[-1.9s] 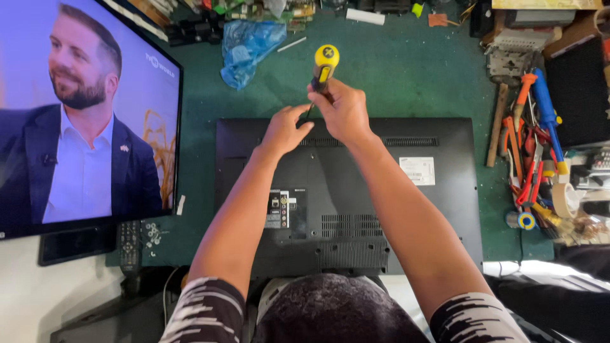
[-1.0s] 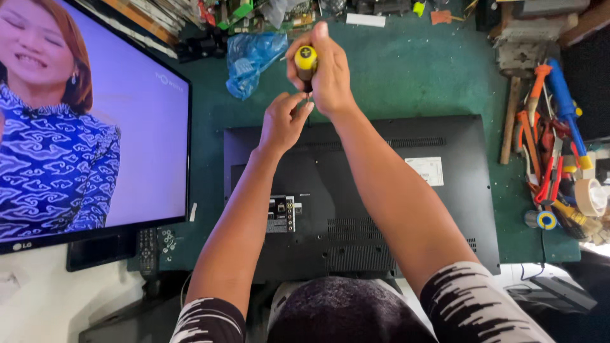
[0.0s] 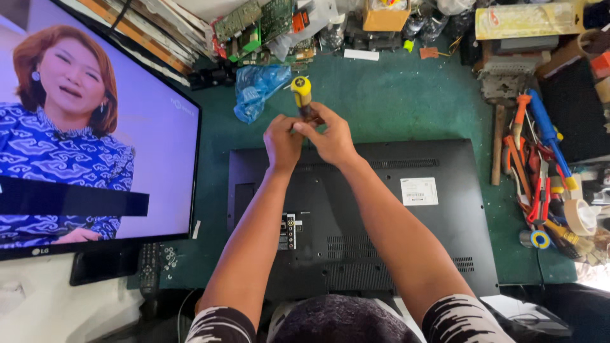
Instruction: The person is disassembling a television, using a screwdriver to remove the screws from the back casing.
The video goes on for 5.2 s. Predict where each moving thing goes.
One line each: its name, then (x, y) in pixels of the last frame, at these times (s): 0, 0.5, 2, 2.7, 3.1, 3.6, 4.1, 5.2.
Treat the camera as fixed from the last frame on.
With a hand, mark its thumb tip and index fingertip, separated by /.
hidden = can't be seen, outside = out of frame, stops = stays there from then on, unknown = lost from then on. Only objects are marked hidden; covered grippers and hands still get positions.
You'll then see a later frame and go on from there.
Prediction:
yellow and black screwdriver: (304, 100) (304, 97) (297, 90) (210, 113) (204, 114) (182, 100) (160, 87) (188, 108)
left hand: (311, 123)/(303, 130) (309, 131)/(303, 139) (246, 150)/(250, 148) (242, 167)/(233, 148) (240, 166)/(231, 147) (221, 141)/(220, 137) (203, 130)/(203, 123) (208, 130)/(210, 137)
right hand: (296, 126)/(304, 113) (299, 127)/(304, 120) (280, 115)/(281, 110) (205, 132)/(207, 131) (200, 135)/(208, 134) (176, 120)/(190, 83) (155, 89)/(156, 89) (186, 127)/(191, 116)

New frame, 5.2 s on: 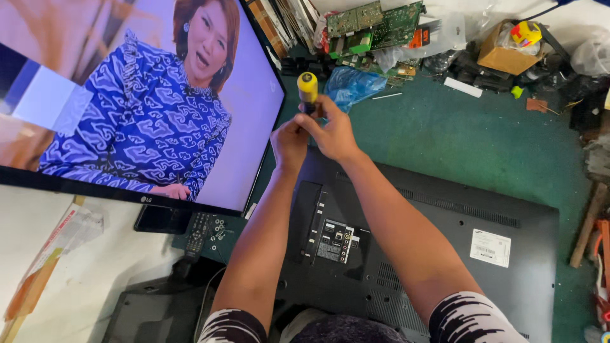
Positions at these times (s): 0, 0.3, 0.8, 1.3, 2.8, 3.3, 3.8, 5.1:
yellow and black screwdriver: (308, 98) (306, 97) (314, 101) (322, 104) (416, 157) (318, 176) (289, 186) (260, 186)
left hand: (309, 123)/(308, 130) (309, 123)/(305, 128) (317, 132)/(310, 132) (326, 142)/(319, 133) (308, 144)/(307, 141) (282, 211)/(282, 201) (291, 226)/(290, 206) (279, 208)/(277, 201)
right hand: (300, 117)/(306, 106) (298, 119)/(307, 112) (303, 123)/(308, 118) (307, 126)/(313, 125) (374, 165)/(381, 159) (297, 201)/(299, 195) (282, 209)/(284, 205) (267, 183)/(252, 177)

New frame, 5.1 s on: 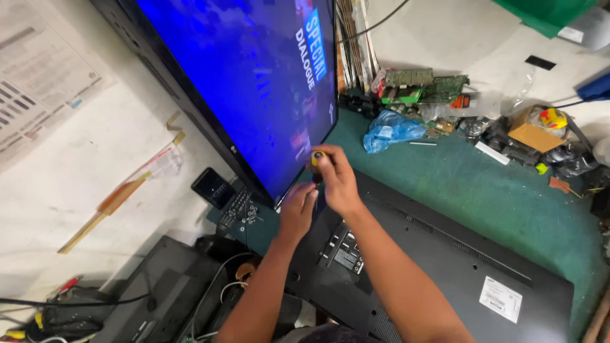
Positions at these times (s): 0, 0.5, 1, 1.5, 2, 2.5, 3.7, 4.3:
yellow and black screwdriver: (317, 165) (323, 167) (323, 158) (322, 164) (324, 172) (319, 172) (332, 173) (343, 174)
left hand: (318, 198)/(317, 193) (322, 197)/(319, 194) (320, 194)/(316, 192) (323, 192)/(322, 191) (325, 195)/(321, 195) (326, 197)/(323, 191) (320, 218)/(318, 211) (299, 214)/(297, 211)
right hand: (325, 163)/(311, 158) (333, 155)/(310, 159) (324, 159)/(315, 154) (337, 145)/(304, 158) (326, 160)/(313, 157) (328, 155)/(316, 159) (319, 196)/(325, 195) (325, 198)/(329, 189)

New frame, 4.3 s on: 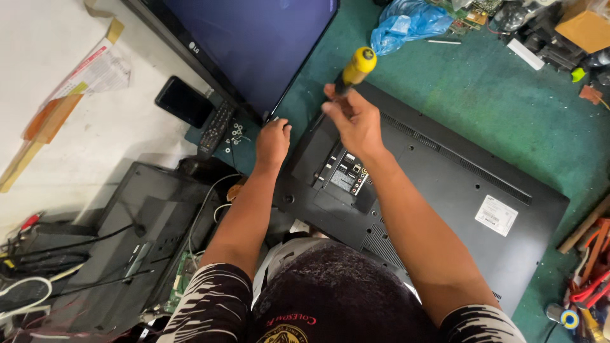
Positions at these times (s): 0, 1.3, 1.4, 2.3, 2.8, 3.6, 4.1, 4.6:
yellow and black screwdriver: (349, 78) (375, 78) (378, 81) (336, 174) (289, 177) (284, 185) (277, 188) (265, 203)
left hand: (292, 130)/(289, 127) (317, 117)/(317, 109) (315, 114)/(314, 105) (275, 209)/(268, 190) (282, 213)/(277, 190) (283, 213)/(276, 190) (281, 210)/(274, 187) (274, 201)/(271, 211)
right hand: (324, 111)/(329, 100) (343, 95)/(350, 88) (346, 95)/(351, 88) (309, 194)/(311, 189) (274, 203)/(274, 198) (268, 203)/(268, 201) (263, 210)/(267, 201) (265, 218)/(250, 199)

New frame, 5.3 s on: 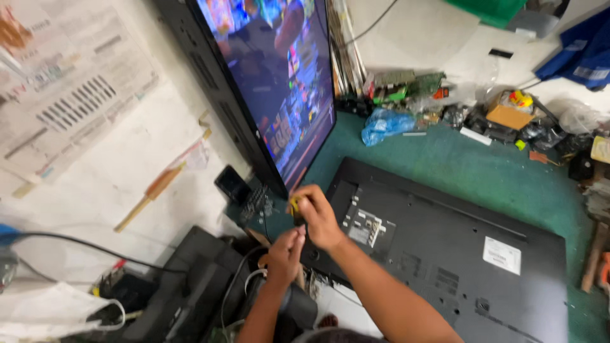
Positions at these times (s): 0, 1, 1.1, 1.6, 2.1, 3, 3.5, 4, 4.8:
yellow and black screwdriver: (296, 210) (297, 210) (298, 213) (299, 212) (306, 219) (304, 209) (293, 219) (298, 217) (440, 268)
left hand: (301, 244)/(304, 234) (305, 238)/(303, 234) (306, 237)/(300, 235) (305, 241)/(304, 238) (306, 250)/(298, 247) (306, 250)/(307, 245) (301, 248)/(293, 257) (302, 255)/(299, 249) (301, 241)/(301, 239)
right hand: (305, 204)/(291, 206) (306, 203)/(293, 203) (309, 196)/(287, 210) (312, 188)/(280, 205) (290, 237)/(296, 225) (292, 222)/(296, 215) (288, 241)/(291, 227) (295, 237)/(299, 233) (395, 263)/(389, 256)

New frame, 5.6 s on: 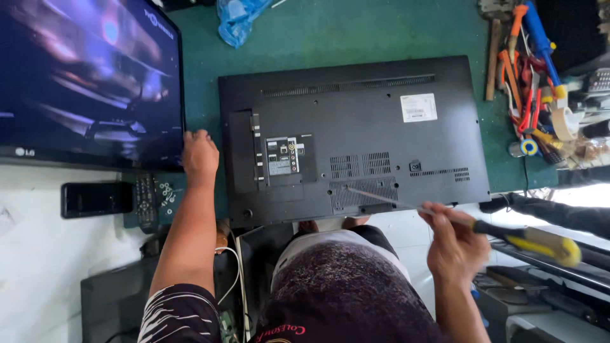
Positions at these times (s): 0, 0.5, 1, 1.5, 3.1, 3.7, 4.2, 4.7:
yellow and black screwdriver: (496, 232) (320, 98) (302, 99) (288, 101) (297, 113) (313, 93) (407, 132) (517, 255)
left hand: (209, 140)/(209, 137) (291, 154)/(295, 133) (295, 158)/(296, 139) (304, 140)/(300, 124) (289, 142)/(285, 143) (300, 146)/(296, 147) unknown
right hand: (436, 222)/(443, 217) (306, 126)/(308, 122) (294, 129)/(297, 127) (292, 134)/(298, 134) (291, 136)/(309, 138) (305, 127)/(300, 120) (372, 145)/(369, 135) (474, 232)/(474, 228)

